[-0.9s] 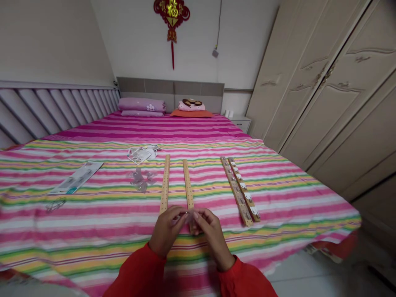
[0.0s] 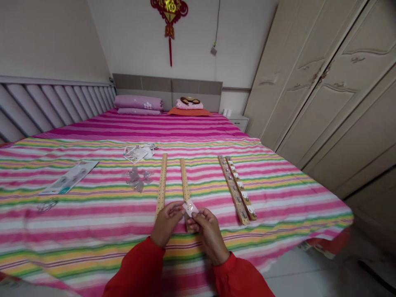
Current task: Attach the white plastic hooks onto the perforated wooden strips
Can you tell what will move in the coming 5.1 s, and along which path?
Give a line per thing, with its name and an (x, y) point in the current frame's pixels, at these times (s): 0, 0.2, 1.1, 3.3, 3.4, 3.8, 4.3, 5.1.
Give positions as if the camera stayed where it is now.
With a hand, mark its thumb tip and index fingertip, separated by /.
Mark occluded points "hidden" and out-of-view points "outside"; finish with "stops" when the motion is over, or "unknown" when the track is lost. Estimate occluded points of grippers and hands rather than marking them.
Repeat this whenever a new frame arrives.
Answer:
translucent adhesive hook: (189, 209) (189, 208) (188, 199) (186, 203) stops
translucent adhesive hook: hidden hidden hidden hidden hidden (138, 187) (137, 187) (152, 185)
left hand: (187, 209)/(184, 203) (189, 208)/(186, 202) (189, 200)/(184, 201) (187, 208)/(181, 204) (188, 207)/(182, 204) (174, 196)/(171, 196) (142, 189)/(138, 193) (153, 188)/(149, 189)
right hand: (193, 212)/(195, 213) (194, 209)/(195, 210) (191, 194)/(192, 192) (184, 196)/(192, 197) (185, 195)/(192, 197) (189, 190)/(195, 199) stops

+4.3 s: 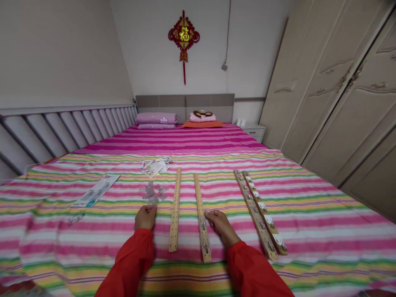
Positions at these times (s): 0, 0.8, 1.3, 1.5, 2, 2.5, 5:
translucent adhesive hook: (153, 203) (167, 203) (196, 212) (200, 215) (202, 209) (201, 204) (201, 209)
left hand: (158, 205)/(154, 209) (168, 206)/(164, 207) (193, 219)/(195, 217) (197, 221)/(200, 219) (201, 207)/(199, 206) (199, 206)/(197, 206) (197, 209)/(194, 207)
right hand: (205, 210)/(211, 220) (207, 211)/(211, 218) (203, 209)/(203, 217) (205, 209)/(205, 215) (206, 203)/(207, 206) (204, 201)/(204, 201) (203, 193)/(206, 204)

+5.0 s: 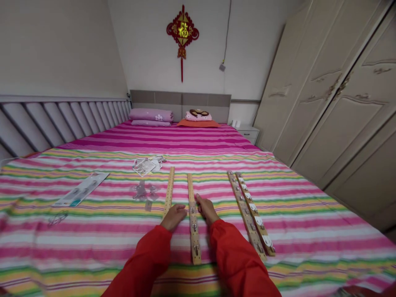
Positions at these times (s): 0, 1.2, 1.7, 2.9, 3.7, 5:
translucent adhesive hook: (148, 205) (164, 204) (183, 214) (187, 217) (190, 218) (193, 207)
left hand: (189, 210)/(186, 208) (157, 209)/(159, 207) (173, 220)/(180, 218) (175, 220)/(181, 221) (187, 219)/(186, 219) (187, 204)/(187, 200)
right hand: (196, 193)/(198, 205) (201, 197)/(202, 205) (190, 213)/(190, 205) (199, 223)/(197, 211) (199, 215)/(195, 220) (196, 206)/(198, 208)

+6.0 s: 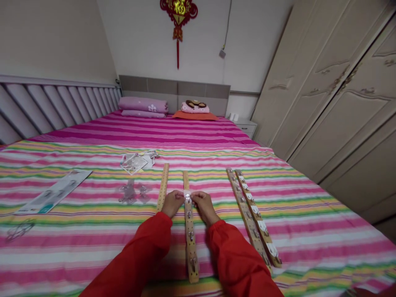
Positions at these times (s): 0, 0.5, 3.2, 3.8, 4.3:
perforated wooden strip: (189, 217) (189, 217) (190, 238) stops
translucent adhesive hook: (188, 197) (188, 199) (189, 217) stops
right hand: (190, 196)/(191, 196) (190, 196)/(191, 196) (193, 214)/(191, 214) (195, 213)/(194, 214) (196, 213)/(196, 212)

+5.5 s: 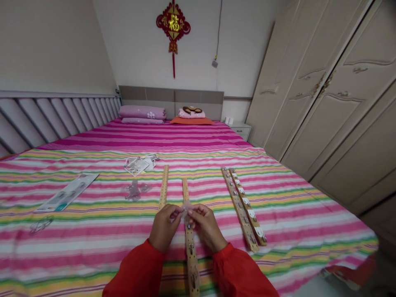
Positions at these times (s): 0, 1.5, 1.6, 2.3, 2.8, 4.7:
translucent adhesive hook: (186, 210) (186, 194) (186, 194) (186, 196) (186, 197) (187, 204)
left hand: (182, 213)/(183, 213) (184, 195)/(182, 196) (184, 195)/(182, 196) (184, 197)/(182, 195) (185, 200)/(181, 197) (175, 197)/(175, 200)
right hand: (190, 210)/(190, 209) (189, 192)/(189, 192) (189, 192)/(189, 192) (188, 194)/(187, 189) (189, 195)/(183, 193) (194, 211)/(194, 200)

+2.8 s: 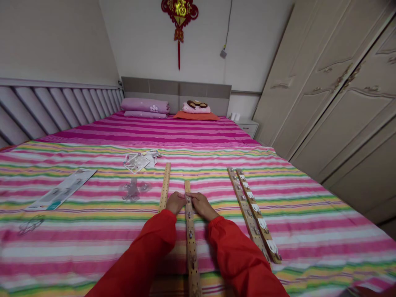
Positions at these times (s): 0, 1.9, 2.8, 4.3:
translucent adhesive hook: (189, 200) (190, 208) stops
translucent adhesive hook: hidden (143, 188) (145, 187) (186, 212)
left hand: (187, 201)/(183, 199) (176, 199)/(176, 202) (148, 190)/(149, 190) (189, 216)/(186, 213)
right hand: (192, 197)/(185, 195) (197, 217)/(197, 203) (198, 214)/(199, 204) (193, 214)/(195, 212)

